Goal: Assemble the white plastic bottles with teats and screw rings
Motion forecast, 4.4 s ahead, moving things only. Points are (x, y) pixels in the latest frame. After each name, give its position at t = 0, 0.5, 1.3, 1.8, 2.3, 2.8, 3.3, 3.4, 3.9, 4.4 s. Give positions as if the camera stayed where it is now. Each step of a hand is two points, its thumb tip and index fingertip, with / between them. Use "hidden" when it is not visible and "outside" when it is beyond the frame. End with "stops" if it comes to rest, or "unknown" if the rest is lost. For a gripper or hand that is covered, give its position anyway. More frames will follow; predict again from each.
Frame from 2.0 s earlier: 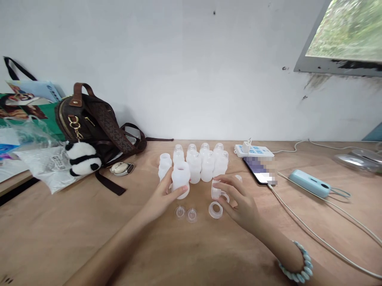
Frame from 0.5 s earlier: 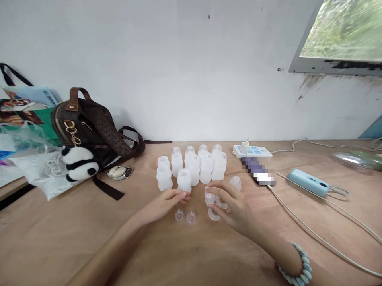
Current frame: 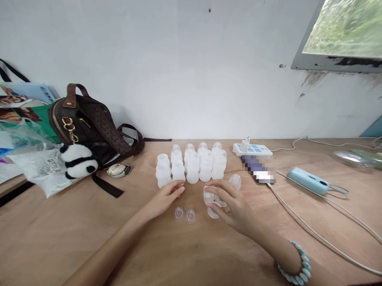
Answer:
translucent screw ring: (208, 195) (204, 201) (202, 213) (202, 213) (196, 205) (254, 175) (231, 208) (230, 208) stops
clear silicone teat: (217, 198) (211, 203) (210, 215) (213, 211) (203, 203) (169, 193) (173, 201) (173, 201) (181, 207) (186, 209)
left hand: (185, 187)/(186, 183) (200, 196)/(200, 205) (209, 214)/(198, 219) (203, 212)/(192, 215) (199, 204)/(188, 208) (170, 190)/(166, 199) (169, 197)/(168, 203) (168, 197)/(170, 200) (176, 202)/(181, 208) (170, 212)/(180, 216)
right hand: (212, 201)/(205, 192) (208, 209)/(205, 200) (207, 221)/(199, 207) (213, 219)/(205, 204) (191, 226)/(192, 201) (248, 180)/(250, 169) (236, 214)/(229, 204) (235, 212)/(228, 204) (227, 205)/(218, 198) (188, 175)/(185, 175)

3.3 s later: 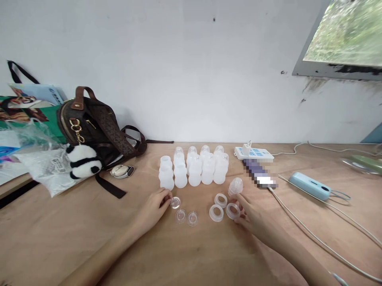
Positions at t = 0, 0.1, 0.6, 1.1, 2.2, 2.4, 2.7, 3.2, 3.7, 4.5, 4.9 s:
white plastic bottle: (179, 158) (179, 158) (179, 158) (179, 158) (181, 158) (187, 207) (193, 214) (180, 188) (192, 196) (190, 203) (194, 202)
translucent screw ring: hidden hidden hidden hidden (205, 147) (212, 190) (222, 202) (198, 177) (211, 188) (211, 202) (214, 195)
clear silicone teat: (175, 203) (176, 203) (184, 209) (189, 211) (196, 209) stops
clear silicone teat: hidden hidden hidden hidden hidden hidden hidden (203, 174) (218, 184) (219, 204) (221, 193)
clear dome cap: (179, 151) (179, 151) (179, 151) (179, 151) (212, 140) (219, 185) (232, 197) (243, 176) (240, 182) stops
left hand: (171, 199)/(170, 204) (171, 199)/(173, 202) (179, 204)/(183, 209) (173, 213)/(182, 218) (172, 202)/(155, 177) (186, 218)/(180, 198) (196, 228)/(189, 208) (179, 194)/(176, 186) (192, 206)/(189, 189) (188, 202)/(186, 199) (193, 210)/(189, 196)
right hand: (238, 217)/(231, 207) (237, 215)/(230, 207) (229, 208)/(220, 201) (191, 177)/(188, 177) (211, 142)/(210, 138) (210, 184)/(209, 184) (216, 193)/(222, 199) (245, 178)/(242, 172) (232, 178)/(229, 173) (209, 212)/(206, 199) (224, 192)/(222, 173)

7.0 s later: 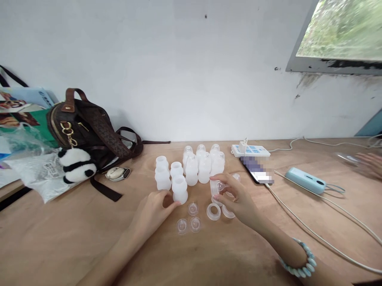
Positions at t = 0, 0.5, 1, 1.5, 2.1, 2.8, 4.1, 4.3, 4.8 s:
white plastic bottle: (177, 169) (176, 166) (175, 161) stops
white plastic bottle: (180, 190) (177, 183) (177, 176) stops
translucent screw ring: (215, 188) (214, 189) (213, 191) (198, 208) (196, 225) (216, 200) (224, 221) stops
clear silicone teat: (222, 188) (222, 189) (220, 190) (206, 209) (204, 224) (177, 210) (181, 211) stops
clear dome cap: (192, 160) (192, 160) (192, 160) (192, 160) (192, 160) (192, 160) (192, 160) (192, 160) (199, 163)
left hand: (176, 201)/(172, 203) (170, 208)/(184, 200) (173, 206)/(185, 193) (195, 209)/(200, 212) (201, 218)/(194, 229) (181, 205)/(174, 213) (177, 203)/(179, 207) (177, 205)/(181, 211) (172, 200)/(179, 199)
right hand: (215, 194)/(209, 182) (214, 195)/(209, 182) (212, 197)/(207, 185) (206, 215)/(201, 209) (199, 237)/(193, 218) (216, 212)/(212, 191) (233, 231)/(221, 217) (220, 211)/(220, 206) (192, 166)/(186, 155)

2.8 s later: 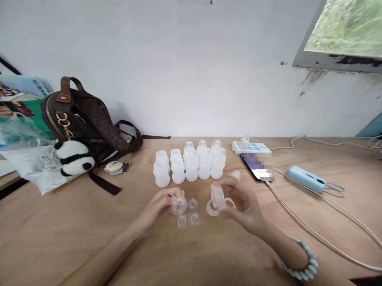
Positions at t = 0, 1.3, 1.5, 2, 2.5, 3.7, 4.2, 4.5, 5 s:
white plastic bottle: (192, 168) (192, 168) (192, 168) (192, 168) (187, 180) (175, 185) (186, 198) (184, 200) (181, 195)
translucent screw ring: (217, 196) (223, 217) stops
translucent screw ring: hidden hidden hidden hidden (205, 168) (191, 175) (208, 193) (208, 195) (203, 194)
clear silicone teat: hidden hidden hidden hidden hidden (198, 170) (215, 191) (216, 194) (212, 197)
clear dome cap: (192, 154) (192, 154) (192, 154) (200, 158) (212, 164) (239, 171) (237, 174) stops
left hand: (181, 200)/(174, 208) (177, 198)/(179, 202) (176, 200)/(180, 206) (171, 195)/(179, 194) (183, 198)/(178, 177) (171, 183)/(176, 183) (188, 206)/(185, 190) (186, 209)/(181, 191) (181, 195)/(180, 192)
right hand: (217, 208)/(214, 187) (232, 227)/(221, 213) (220, 207)/(220, 202) (193, 162)/(187, 150) (203, 171)/(205, 164) (244, 173)/(236, 158) (203, 193)/(202, 189) (202, 196)/(201, 191) (200, 208)/(199, 185)

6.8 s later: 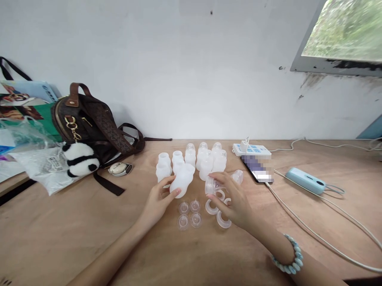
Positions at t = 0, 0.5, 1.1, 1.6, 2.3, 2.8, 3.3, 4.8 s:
white plastic bottle: (181, 181) (185, 186) (195, 176) (194, 169) stops
translucent screw ring: (209, 186) (206, 190) (201, 194) (201, 192) (191, 201) (194, 212) (202, 201) (216, 195)
clear silicone teat: (217, 187) (214, 192) (209, 196) (208, 193) (197, 202) (201, 210) (195, 215) (172, 209)
left hand: (181, 188)/(179, 179) (183, 195)/(183, 192) (183, 193)/(192, 189) (187, 194)/(192, 182) (195, 199)/(198, 201) (197, 209)/(195, 217) (193, 212)/(187, 221) (168, 196)/(172, 201)
right hand: (210, 194)/(209, 178) (206, 198)/(205, 184) (200, 202)/(199, 191) (199, 196)/(195, 183) (196, 208)/(194, 204) (193, 228)/(191, 206) (208, 206)/(200, 195) (218, 198)/(215, 194)

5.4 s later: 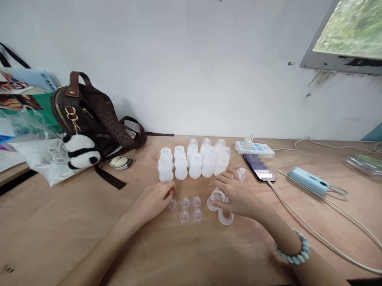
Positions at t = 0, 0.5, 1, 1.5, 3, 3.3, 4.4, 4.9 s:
white plastic bottle: (192, 150) (192, 150) (192, 145) (191, 192) (191, 198) (190, 199) (192, 197) (181, 186)
translucent screw ring: hidden hidden (198, 135) (212, 182) (212, 191) (213, 193) (214, 192) (219, 180)
clear silicone teat: hidden hidden hidden (220, 178) (220, 188) (220, 191) (221, 192) (227, 182)
clear dome cap: (193, 143) (193, 143) (200, 130) (221, 178) (243, 169) stops
left hand: (170, 191)/(173, 196) (168, 186)/(172, 190) (171, 194)/(178, 198) (190, 209)/(185, 178) (190, 203)/(191, 189) (192, 207)/(194, 189) (186, 205)/(194, 201) (175, 179)/(178, 184)
right hand: (213, 198)/(213, 191) (200, 145)/(200, 145) (197, 135)/(198, 128) (217, 179)/(216, 174) (213, 189)/(209, 181) (208, 194)/(209, 192) (215, 180)/(207, 190) (218, 190)/(219, 173)

